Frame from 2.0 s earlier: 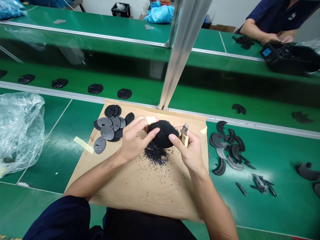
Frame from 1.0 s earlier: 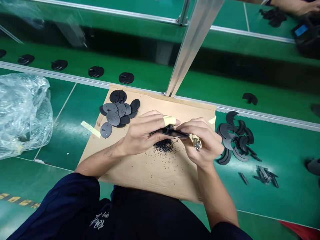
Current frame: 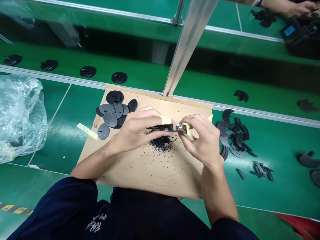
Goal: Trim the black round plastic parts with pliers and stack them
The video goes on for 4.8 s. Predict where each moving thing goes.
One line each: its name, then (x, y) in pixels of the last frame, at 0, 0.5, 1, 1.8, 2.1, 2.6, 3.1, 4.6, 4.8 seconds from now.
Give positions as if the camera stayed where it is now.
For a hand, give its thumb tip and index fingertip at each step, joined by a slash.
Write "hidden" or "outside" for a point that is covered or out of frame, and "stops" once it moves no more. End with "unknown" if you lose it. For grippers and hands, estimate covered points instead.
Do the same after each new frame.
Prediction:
yellow-handled cutting pliers: (185, 130) (182, 132) (182, 127) (195, 125) (185, 131) (184, 130) (184, 131) (187, 140) (183, 144)
black round plastic assembly: (162, 129) (162, 131) (159, 129) (163, 124) (166, 129) (167, 131) (166, 130) (142, 62) (142, 77)
left hand: (172, 134)/(177, 123) (173, 139)/(176, 130) (171, 134)/(174, 126) (160, 123)/(168, 122) (164, 129)/(173, 125) (167, 132)/(176, 126) (168, 132)/(179, 126) (141, 65)/(144, 65) (146, 73)/(148, 74)
right hand: (182, 126)/(181, 125) (180, 129)/(181, 134) (181, 125)/(183, 127) (188, 122)/(188, 127) (188, 128)/(183, 129) (189, 124)/(185, 132) (190, 124)/(185, 132) (189, 139)/(183, 136) (187, 142)/(183, 139)

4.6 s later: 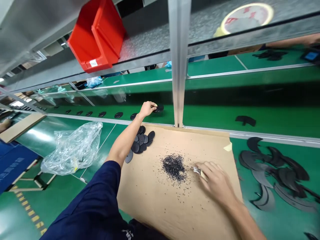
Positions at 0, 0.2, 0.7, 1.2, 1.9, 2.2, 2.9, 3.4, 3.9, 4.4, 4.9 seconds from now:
yellow-handled cutting pliers: (199, 171) (196, 177) (189, 181) (196, 176) (193, 152) (193, 136) (189, 139) (189, 142) (189, 148) (186, 153) (185, 154)
black round plastic assembly: (158, 108) (158, 118) (152, 117) stops
black curved plastic part with stem: (246, 121) (246, 121) (246, 121) (230, 130) (178, 150) (176, 138) (175, 141) (174, 142) (173, 143) (170, 145) (168, 147)
black plastic disc: hidden hidden hidden hidden (150, 135) (154, 125) (168, 137) (167, 138) (166, 142) (163, 145) (163, 147)
left hand: (155, 110)/(158, 110) (159, 115)/(161, 115) (219, 149)/(217, 150) (224, 127)/(225, 130) (152, 136)/(149, 134) (151, 125)/(154, 126) (168, 137)/(170, 127) (168, 139)/(173, 131) (168, 144)/(174, 131) (169, 148)/(171, 136) (168, 149)/(172, 140)
right hand: (201, 170)/(194, 166) (201, 174)/(195, 170) (193, 183)/(190, 177) (201, 176)/(196, 168) (181, 149)/(186, 155) (178, 133)/(181, 135) (175, 138)/(177, 140) (174, 140)/(177, 142) (174, 144)/(177, 143) (176, 148)/(173, 147) (175, 149)/(170, 147)

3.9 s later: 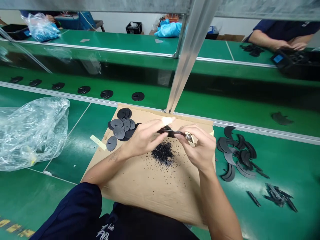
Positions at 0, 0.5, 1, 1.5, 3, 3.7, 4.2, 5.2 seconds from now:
yellow-handled cutting pliers: (190, 139) (188, 145) (188, 147) (185, 147) (181, 142) (171, 144) (177, 138) (176, 139)
black curved plastic part with stem: (175, 133) (173, 137) (173, 140) (172, 141) (168, 143) (156, 137) (166, 139) (168, 140)
black plastic disc: (165, 131) (162, 135) (163, 138) (162, 137) (160, 142) (148, 133) (156, 134) (159, 136)
left hand: (166, 133)/(175, 120) (169, 139)/(173, 125) (169, 141)/(176, 131) (167, 140)/(175, 131) (166, 146)/(172, 140) (161, 137)/(167, 133) (163, 136)/(171, 133) (165, 139)/(171, 135)
right hand: (173, 133)/(176, 132) (175, 138)/(173, 138) (175, 140)/(171, 138) (174, 140)/(170, 139) (184, 135)/(178, 139) (171, 141)/(167, 141) (181, 134)/(175, 133) (182, 134)/(175, 137)

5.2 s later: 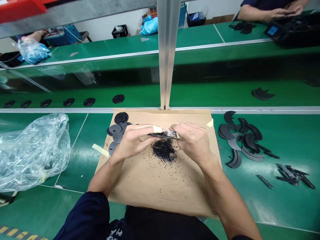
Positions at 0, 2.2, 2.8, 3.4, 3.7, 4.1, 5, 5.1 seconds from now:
yellow-handled cutting pliers: (173, 134) (174, 157) (194, 146) (177, 141) (173, 133) (179, 126) (185, 123) (196, 120)
black curved plastic part with stem: (166, 136) hidden (126, 99) stops
black plastic disc: (157, 134) hidden (124, 98) stops
black curved plastic part with stem: (262, 95) (265, 100) (177, 161) (141, 154) (136, 148) (147, 140) (157, 136) (168, 130)
black plastic disc: hidden hidden hidden (119, 135) (119, 134) (149, 124) (152, 131) (149, 125)
left hand: (160, 136)/(165, 131) (246, 102)/(253, 92) (172, 145)/(167, 136) (113, 140)/(124, 133) (127, 136)/(122, 129) (155, 122)/(155, 116) (159, 126)/(164, 122) (154, 122)/(160, 115)
right hand: (178, 128)/(172, 133) (177, 160)/(175, 151) (180, 151)/(180, 142) (163, 145)/(173, 145) (158, 138)/(169, 138) (163, 129)/(164, 125) (170, 128)/(170, 123) (176, 123)/(179, 118)

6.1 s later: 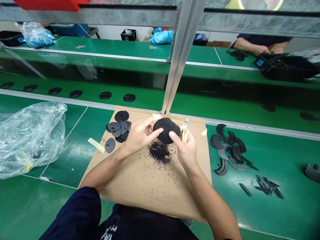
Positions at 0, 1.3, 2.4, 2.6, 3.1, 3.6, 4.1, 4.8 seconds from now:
yellow-handled cutting pliers: (185, 131) (183, 145) (180, 138) (176, 140) (171, 141) (176, 138) (170, 149) (180, 140)
black curved plastic part with stem: (170, 132) (169, 141) (163, 139) (162, 139) (160, 140) (162, 141) (166, 139) (172, 144)
black plastic disc: (162, 128) (158, 138) (155, 136) (155, 137) (153, 140) (156, 140) (161, 136) (162, 140)
left hand: (161, 127)/(162, 119) (165, 142)/(171, 131) (162, 140)/(166, 133) (163, 142)/(167, 135) (161, 144)/(164, 139) (163, 139)/(165, 136) (157, 134)/(166, 131) (162, 140)/(171, 137)
right hand: (169, 131)/(171, 125) (169, 140)/(168, 140) (176, 136)/(174, 132) (172, 137)/(172, 135) (172, 137)/(172, 145) (180, 136)/(177, 137) (177, 139)/(169, 141) (182, 135)/(176, 134)

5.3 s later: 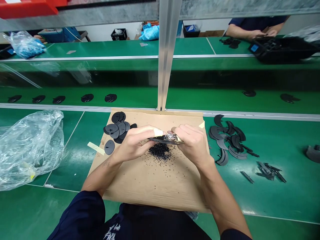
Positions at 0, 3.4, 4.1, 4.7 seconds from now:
yellow-handled cutting pliers: (173, 137) (201, 141) (180, 125) (183, 127)
black curved plastic part with stem: (167, 141) (118, 100) stops
black plastic disc: (158, 139) (115, 99) stops
black curved plastic part with stem: (249, 93) (190, 133) (169, 128) (170, 129)
black plastic disc: hidden (140, 124) (158, 123) (159, 124)
left hand: (157, 139)/(165, 134) (142, 126)/(141, 126) (163, 122)/(164, 116) (161, 121)/(159, 114)
right hand: (174, 130)/(173, 136) (187, 132)/(187, 132) (164, 126)/(164, 119) (168, 124)/(166, 119)

